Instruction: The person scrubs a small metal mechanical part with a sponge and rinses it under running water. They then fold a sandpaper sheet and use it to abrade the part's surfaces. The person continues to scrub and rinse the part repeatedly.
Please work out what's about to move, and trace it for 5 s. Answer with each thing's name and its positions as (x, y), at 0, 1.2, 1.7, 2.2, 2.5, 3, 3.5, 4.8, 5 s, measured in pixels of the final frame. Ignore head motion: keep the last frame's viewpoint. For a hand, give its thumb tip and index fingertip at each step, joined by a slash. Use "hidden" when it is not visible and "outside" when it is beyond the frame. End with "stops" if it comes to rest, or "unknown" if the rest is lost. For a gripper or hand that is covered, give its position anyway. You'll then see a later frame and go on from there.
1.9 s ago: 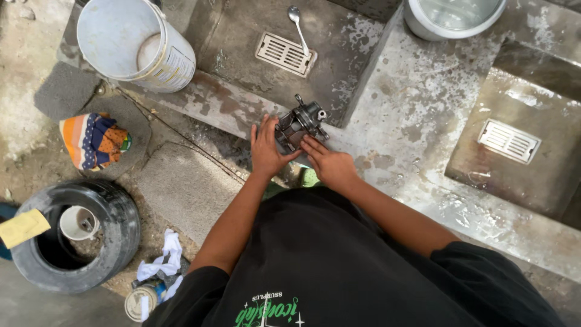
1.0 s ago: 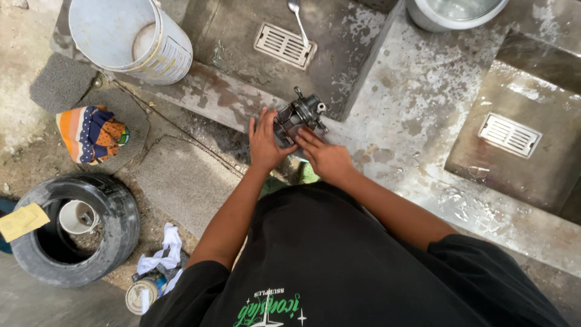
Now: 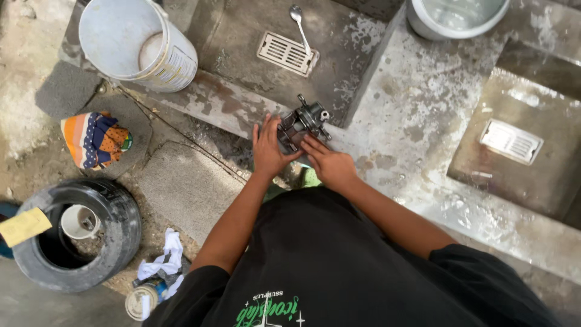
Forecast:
dark metal mechanical part: (302, 124) (302, 123) (302, 125) (302, 123) (303, 124) (302, 125) (302, 124) (327, 129) (329, 128)
folded reddish-brown sandpaper: (299, 138) (299, 138) (299, 138) (300, 139) (301, 139) (301, 139) (302, 139) (415, 167) (420, 176)
left hand: (300, 151)/(278, 120) (300, 151)/(278, 119) (301, 152)/(279, 121) (301, 152)/(279, 122) (303, 153)/(280, 121) (304, 153)/(280, 122) (305, 152)/(280, 124) (320, 151)/(305, 114) (324, 148)/(313, 119)
right hand: (304, 155)/(297, 139) (306, 156)/(299, 141) (307, 156)/(302, 141) (302, 151)/(297, 139) (310, 156)/(303, 143) (317, 161)/(309, 147) (318, 158)/(309, 144) (428, 172)/(414, 168) (431, 181)/(417, 175)

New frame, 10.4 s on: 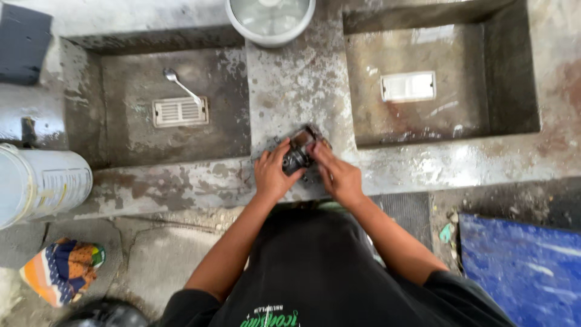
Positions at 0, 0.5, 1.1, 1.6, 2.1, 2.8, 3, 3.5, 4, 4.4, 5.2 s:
dark metal mechanical part: (301, 150) (303, 147) (302, 145) (302, 146) (301, 146) (323, 150) (316, 143) (308, 143) (307, 143) (308, 144) (321, 145)
folded reddish-brown sandpaper: (310, 148) (313, 147) (316, 146) (314, 144) (314, 149) hidden hidden hidden (321, 149) (322, 149) hidden
left hand: (303, 171)/(287, 146) (305, 167)/(287, 142) (304, 166)/(287, 140) (304, 166)/(286, 141) (305, 165)/(286, 139) (323, 165)/(310, 139) (318, 165)/(303, 140) (310, 161)/(294, 137) (309, 162)/(292, 140) (310, 163)/(293, 141) (322, 163)/(308, 140)
right hand: (323, 167)/(318, 151) (315, 169)/(311, 153) (315, 166)/(311, 153) (315, 168)/(310, 153) (316, 167)/(311, 154) (334, 167)/(333, 154) (328, 165)/(325, 151) (320, 162)/(317, 150) (321, 163)/(317, 151) (321, 162)/(316, 149) (331, 162)/(328, 149)

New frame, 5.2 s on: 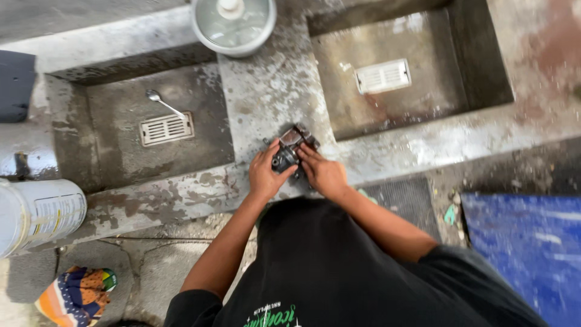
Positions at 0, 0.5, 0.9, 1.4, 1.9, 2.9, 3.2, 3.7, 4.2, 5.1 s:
dark metal mechanical part: (292, 150) (404, 145) (513, 126) (527, 122) (517, 125) (516, 126) (497, 125) (504, 122) stops
folded reddish-brown sandpaper: hidden hidden hidden hidden (531, 130) hidden hidden hidden hidden (521, 124)
left hand: (296, 167)/(279, 147) (403, 163)/(392, 137) (511, 143)/(500, 117) (526, 140)/(516, 114) (516, 145)/(505, 118) (512, 146)/(504, 111) (495, 145)/(487, 113) (498, 142)/(492, 110) stops
right hand: (304, 165)/(300, 152) (414, 160)/(410, 147) (524, 140)/(518, 128) (539, 137)/(534, 124) (536, 145)/(529, 131) (531, 141)/(526, 128) (520, 146)/(514, 132) (516, 144)/(509, 129) (521, 139)/(516, 125) (523, 144)/(515, 129)

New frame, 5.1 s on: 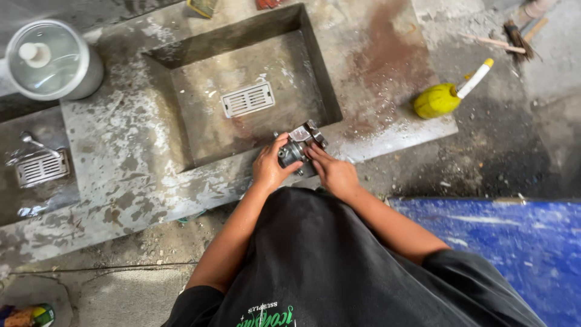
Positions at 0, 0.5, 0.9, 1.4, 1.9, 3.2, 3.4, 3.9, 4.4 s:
right hand: (313, 163)/(307, 150) (313, 165)/(308, 151) (314, 168)/(309, 154) (316, 165)/(310, 153) (313, 159)/(307, 148) (315, 153)/(311, 143) (318, 161)/(314, 151) (321, 157)/(315, 147) (320, 153)/(314, 149)

